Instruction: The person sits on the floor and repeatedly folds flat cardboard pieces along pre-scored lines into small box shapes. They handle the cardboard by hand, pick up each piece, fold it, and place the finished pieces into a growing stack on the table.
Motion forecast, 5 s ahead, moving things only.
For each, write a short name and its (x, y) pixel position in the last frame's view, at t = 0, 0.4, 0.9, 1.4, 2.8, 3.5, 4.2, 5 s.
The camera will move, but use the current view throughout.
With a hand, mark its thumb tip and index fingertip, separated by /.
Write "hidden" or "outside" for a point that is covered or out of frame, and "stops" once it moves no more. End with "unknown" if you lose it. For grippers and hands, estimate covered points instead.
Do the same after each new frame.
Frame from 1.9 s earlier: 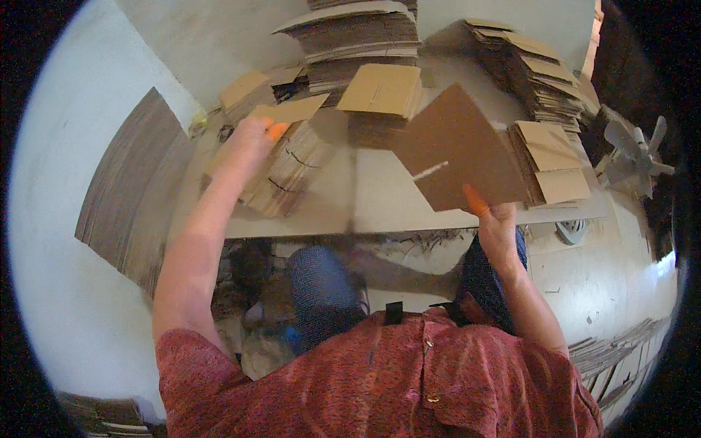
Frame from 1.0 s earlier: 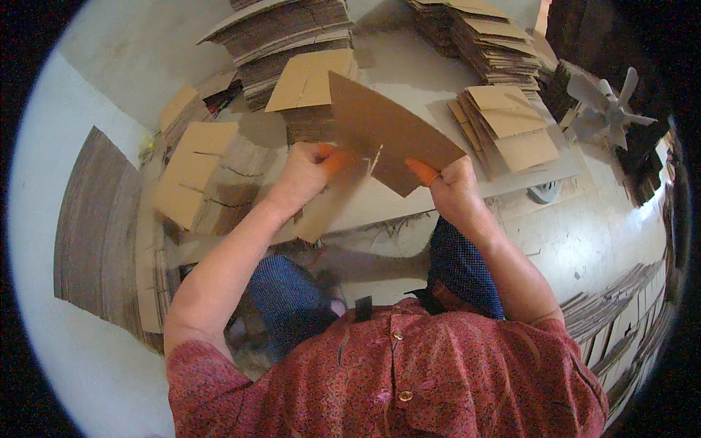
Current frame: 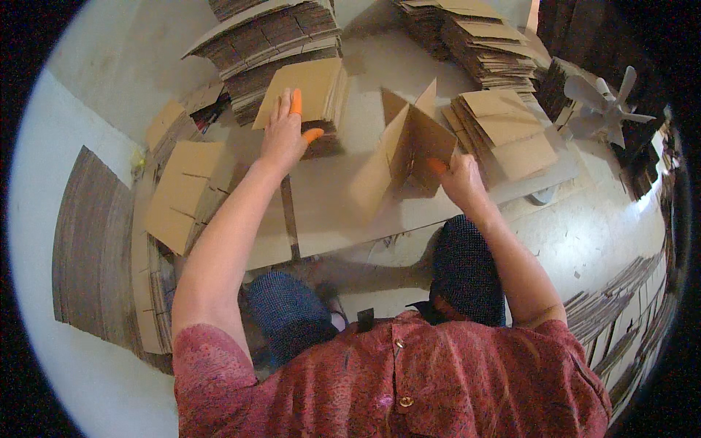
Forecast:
long two-slot cardboard sheet: (392, 153) (399, 147) (399, 147) (387, 181) hidden hidden hidden hidden
single-slot cardboard sheet: (301, 91) (304, 91) (456, 76) (420, 118) (446, 126) (506, 119) stops
single-slot cardboard sheet: hidden hidden (301, 94) (301, 94) (301, 94) (302, 91) (401, 155) (370, 166)
long two-slot cardboard sheet: (184, 194) (184, 194) (184, 194) (184, 194) (184, 194) (184, 194) (184, 194) (192, 162)
left hand: (314, 122)/(297, 93) (290, 103)/(286, 100) (374, 167)/(358, 134) (372, 188)/(370, 172) (419, 213)/(425, 167) (305, 120)/(304, 106) (272, 198)/(235, 166) (212, 168)/(203, 174)
right hand: (432, 163)/(443, 167) (460, 126)/(467, 104) (479, 106)/(469, 93) (444, 150)/(438, 147) (491, 178)/(485, 144) (489, 158)/(498, 139) (425, 169)/(421, 167) (402, 211)/(399, 190)

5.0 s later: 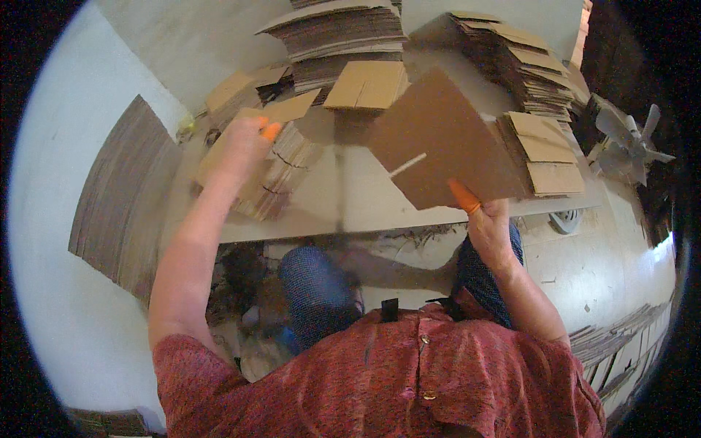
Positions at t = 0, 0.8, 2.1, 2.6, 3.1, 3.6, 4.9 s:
single-slot cardboard sheet: (440, 142) (444, 160) (474, 138) stops
long two-slot cardboard sheet: (263, 120) (389, 207) (444, 149) (444, 149) (444, 149) (444, 149) (439, 167)
single-slot cardboard sheet: (365, 85) (365, 85) (373, 87) (367, 87) (363, 74) (361, 89) (484, 97)
left hand: (281, 130)/(270, 135) (422, 171)/(413, 174) (365, 105)/(359, 99) (363, 100)/(363, 97) (339, 87)/(345, 83) (366, 108)/(367, 103) (418, 178)/(419, 167)
right hand: (455, 190)/(454, 173) (457, 190)/(464, 196) (511, 136)/(515, 119) (498, 150)/(496, 140) (492, 128)/(476, 125) (500, 159)/(486, 162) (503, 140)/(499, 131)

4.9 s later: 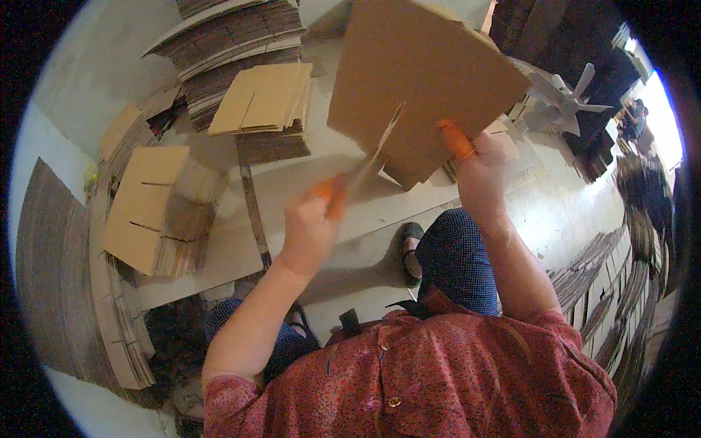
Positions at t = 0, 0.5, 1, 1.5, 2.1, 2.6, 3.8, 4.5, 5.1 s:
long two-slot cardboard sheet: (365, 173) (362, 177) (382, 138) hidden hidden hidden hidden hidden hidden
single-slot cardboard sheet: (416, 88) (379, 144) (379, 170) (408, 145) (472, 120) (470, 113) (460, 113) (470, 114) (470, 114)
single-slot cardboard sheet: (259, 100) (259, 100) (259, 100) (259, 100) (259, 100) (259, 100) (259, 100) (251, 88) (312, 137)
stack of flattened cardboard dividers: (501, 145) (501, 145) (501, 145) (501, 145) (501, 145) (482, 128) (463, 134) (470, 132) (470, 132)
left hand: (343, 193)/(343, 179) (350, 194)/(347, 180) (313, 170)/(338, 148) (417, 197)/(421, 161) (400, 210)/(405, 205) (433, 135)/(411, 133) (441, 139)/(425, 118) (250, 114)/(249, 106) (306, 188)/(317, 168)
right hand: (442, 134)/(435, 123) (405, 178)/(409, 185) (463, 136)/(475, 118) (437, 178)/(425, 151) (460, 166)/(460, 143) (501, 120)/(504, 116) (482, 105)/(485, 102) (390, 223)/(383, 216) (394, 173)/(366, 180)

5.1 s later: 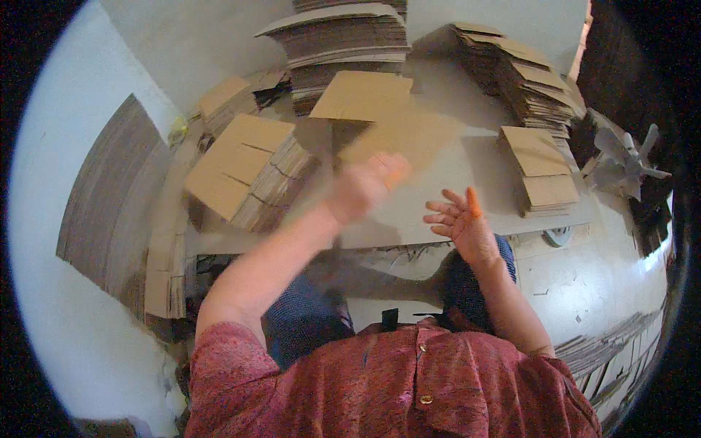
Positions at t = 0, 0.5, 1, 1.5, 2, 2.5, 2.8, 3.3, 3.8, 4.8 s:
single-slot cardboard sheet: (403, 145) (443, 199) (447, 192) (456, 178) (444, 184) (459, 174) (474, 162) (474, 162) (477, 160) (483, 156)
long two-slot cardboard sheet: (239, 163) (237, 157) (243, 143) (386, 249) (405, 238) (435, 185) (458, 174) (458, 174) (441, 197) (462, 168)
single-slot cardboard sheet: (361, 96) (361, 96) (361, 96) (361, 96) (361, 96) (361, 96) (370, 95) (511, 119) (477, 140) (452, 196)
left hand: (389, 185)/(402, 171) (262, 176)/(246, 173) (251, 156)/(247, 159) (406, 210)/(407, 200) (422, 202)/(425, 193) (374, 129)/(364, 99) (361, 112)/(358, 103) (443, 190)/(444, 153) (428, 201)/(431, 189) (402, 167)/(434, 159)
right hand: (465, 190)/(440, 193) (453, 222)/(452, 217) (463, 226)/(466, 213) (472, 217)/(470, 207) (460, 213)/(472, 221) (467, 191)/(478, 203) (495, 164)/(502, 157) (535, 143)/(523, 130) (497, 180)/(491, 174) (506, 162)/(520, 146)

